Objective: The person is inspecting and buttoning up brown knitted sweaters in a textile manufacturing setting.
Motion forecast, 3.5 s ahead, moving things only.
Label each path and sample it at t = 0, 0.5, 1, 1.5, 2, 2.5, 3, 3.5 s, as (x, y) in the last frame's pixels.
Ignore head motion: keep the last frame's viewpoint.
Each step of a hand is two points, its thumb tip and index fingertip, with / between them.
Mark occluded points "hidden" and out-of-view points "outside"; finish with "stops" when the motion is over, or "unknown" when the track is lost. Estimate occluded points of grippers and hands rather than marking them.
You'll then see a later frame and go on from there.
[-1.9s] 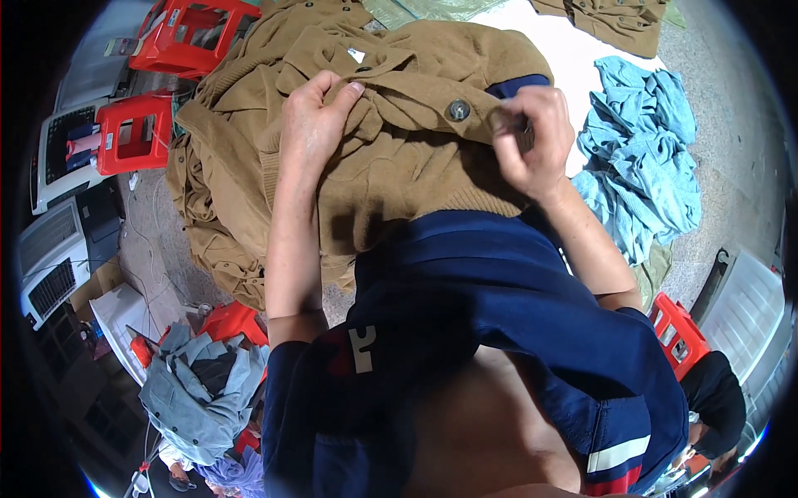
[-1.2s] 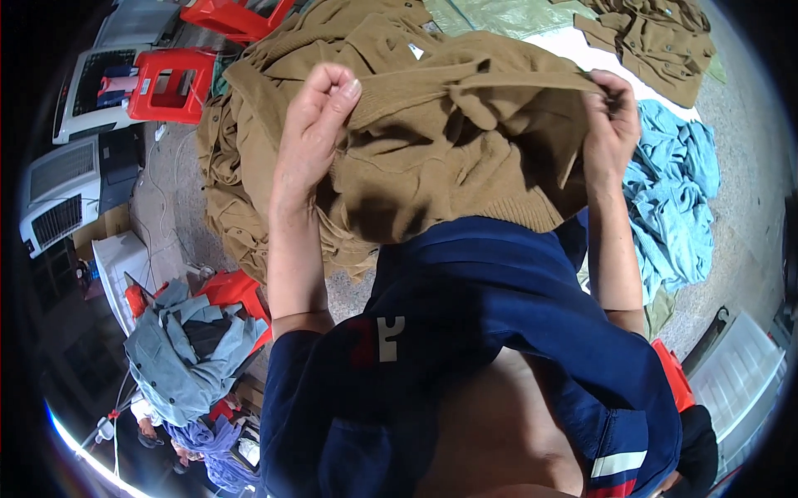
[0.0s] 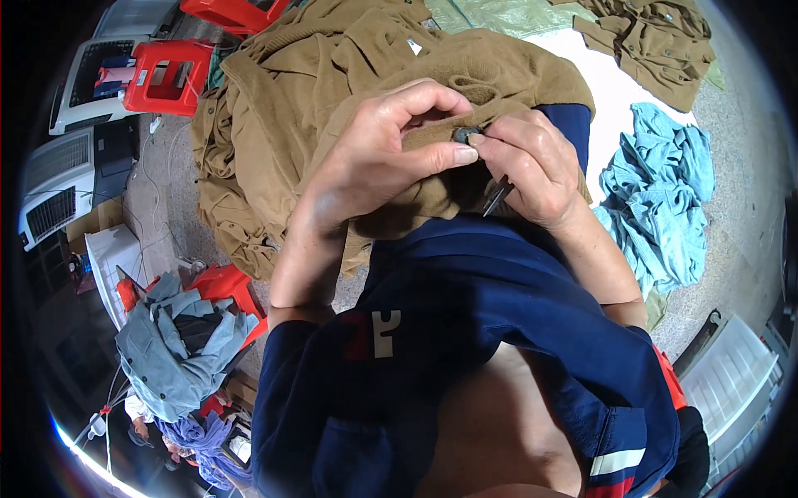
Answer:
brown knitted cardigan: (461, 118) (456, 113) (454, 108) (457, 132) (459, 134) (460, 120) (447, 114) (447, 117)
small black thread snips: (497, 195) (510, 149) (494, 162) (570, 146) (553, 181) (499, 205) (475, 199) (482, 195)
left hand: (469, 137)/(467, 116) (467, 152)/(454, 131) (450, 131)/(450, 129) (368, 128)/(359, 118) (412, 139)/(394, 122) (448, 123)/(455, 105) (415, 129)/(424, 122) (439, 159)/(433, 139)
right hand: (481, 152)/(483, 140) (479, 145)/(486, 129) (482, 132)/(482, 121) (548, 139)/(547, 122) (515, 151)/(527, 143) (474, 161)/(473, 151) (457, 160)/(452, 148) (453, 161)/(460, 154)

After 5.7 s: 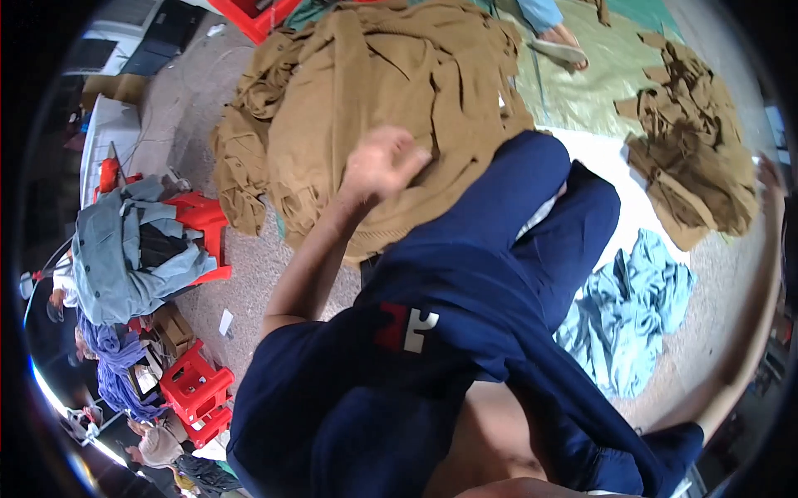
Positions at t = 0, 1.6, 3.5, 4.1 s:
brown knitted cardigan: (380, 106) (512, 174) (571, 204) (516, 230)
small black thread snips: hidden (476, 199) hidden (590, 298)
left hand: (410, 162)/(397, 142) (404, 170)/(415, 145) (269, 93)/(306, 49) (486, 229)/(507, 220)

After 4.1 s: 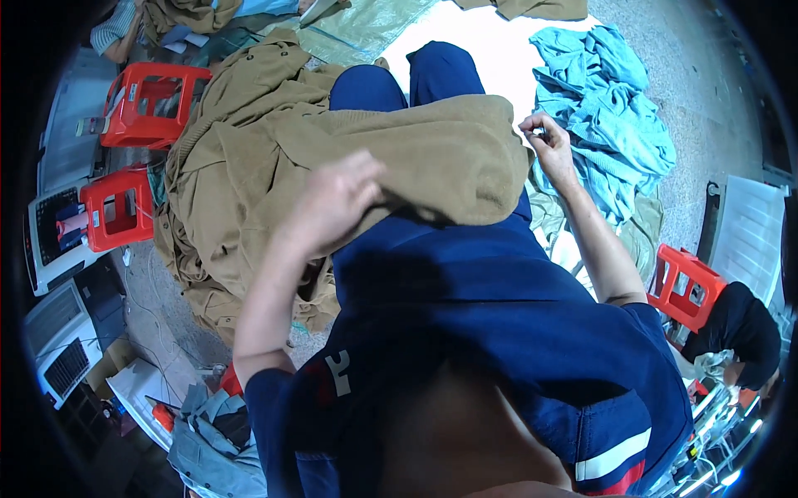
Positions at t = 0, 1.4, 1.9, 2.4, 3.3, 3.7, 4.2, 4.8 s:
brown knitted cardigan: (393, 162) (367, 141) (359, 157) (363, 157) (388, 128) (349, 112) (336, 123) (344, 124)
small black thread snips: (540, 133) (527, 176) (424, 95) (453, 73) (430, 137) (414, 185) (391, 158) (399, 130)
left hand: (371, 188)/(380, 163) (314, 189)/(311, 186) (316, 179)/(309, 168) (312, 194)/(309, 191) (306, 145)/(306, 144) (342, 145)/(350, 139) (362, 164)/(350, 142) (360, 153)/(343, 153)
right hand: (526, 133)/(521, 127) (508, 174)/(486, 171) (401, 114)/(391, 113) (430, 88)/(419, 84) (517, 57)/(510, 48) (381, 160)/(377, 152) (363, 156)/(344, 126) (374, 138)/(372, 125)

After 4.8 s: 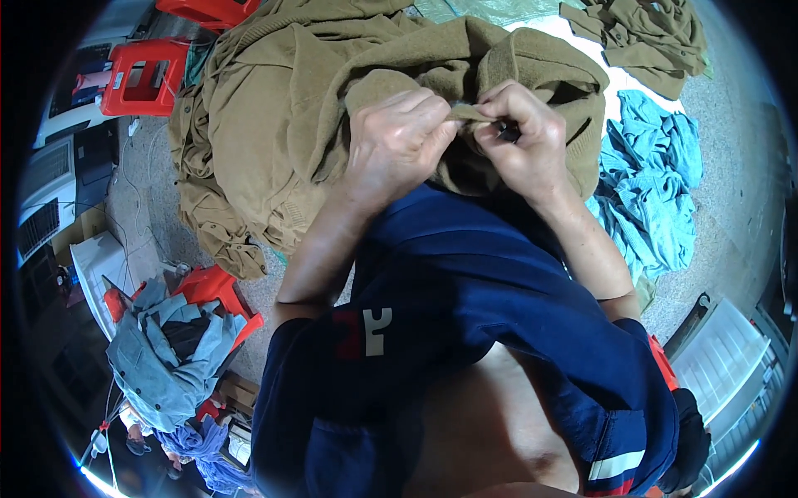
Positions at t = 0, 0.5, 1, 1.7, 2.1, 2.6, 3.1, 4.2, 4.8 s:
brown knitted cardigan: (455, 93) (468, 112) (469, 112) (470, 97) (466, 94) (465, 107) (467, 111) (461, 98) (461, 97)
small black thread snips: (506, 129) (527, 170) (567, 175) (503, 166) (501, 153) (494, 156) (552, 195) (505, 156) (508, 157)
left hand: (457, 129)/(441, 121) (370, 152)/(375, 138) (340, 133)/(339, 116) (466, 172)/(462, 133) (453, 154)/(440, 138) (356, 137)/(375, 112) (357, 133)/(355, 122) (463, 152)/(454, 118) (461, 161)/(437, 139)
right hand: (476, 123)/(485, 111) (509, 168)/(524, 151) (569, 160)/(559, 134) (461, 150)/(471, 127) (481, 149)/(485, 134) (494, 155)/(498, 141) (539, 154)/(533, 136) (471, 143)/(481, 128) (474, 151)/(477, 128)

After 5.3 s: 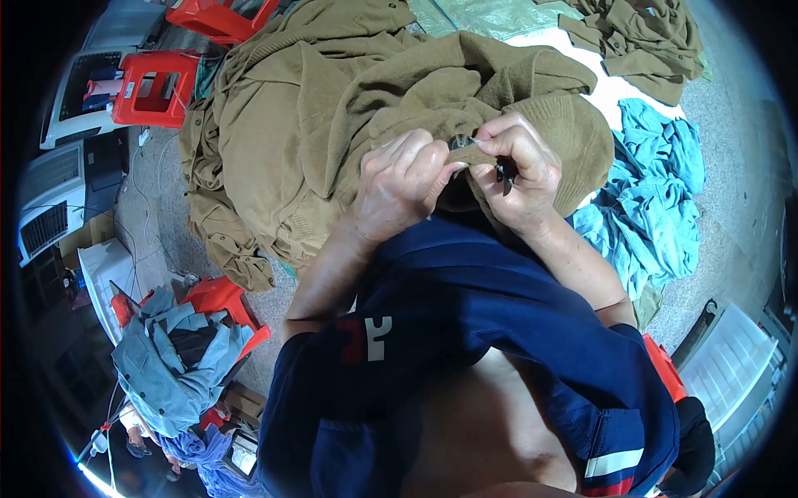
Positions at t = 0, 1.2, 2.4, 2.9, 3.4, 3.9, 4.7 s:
brown knitted cardigan: (461, 106) (476, 126) (477, 131) (470, 123) (465, 144) (462, 150) (455, 148)
small black thread snips: (505, 173) (523, 210) (519, 225) (529, 181) (562, 163) (534, 129) hidden
left hand: (460, 170)/(442, 155) (409, 175)/(421, 157) (487, 195)/(480, 157) (469, 187)/(465, 172) (382, 234)/(386, 225) (407, 144)/(390, 115) (376, 100)/(375, 106)
right hand: (474, 158)/(488, 150) (510, 210)/(514, 186) (482, 187)/(498, 176) (471, 176)/(492, 162) (536, 148)/(534, 144) (506, 115)/(524, 115) (524, 93)/(517, 110)

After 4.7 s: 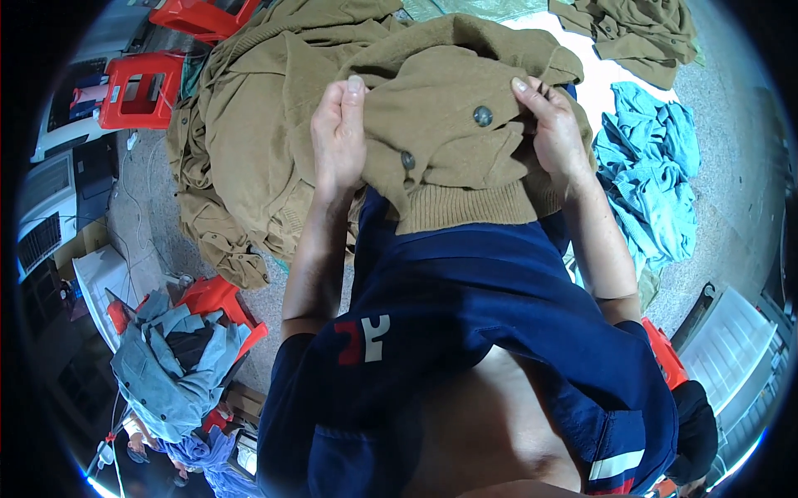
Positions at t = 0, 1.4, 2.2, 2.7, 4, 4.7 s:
brown knitted cardigan: (449, 131) (528, 118) hidden outside hidden hidden
brown knitted cardigan: hidden hidden (300, 108) (300, 108) (361, 68) (426, 139)
left hand: (365, 86)/(364, 93) (353, 167)/(352, 126) (319, 114)/(310, 105) (257, 47)/(235, 45) (235, 103)/(234, 83) (241, 201)/(230, 188)
right hand: (518, 76)/(511, 93) (462, 122)/(467, 129) unknown

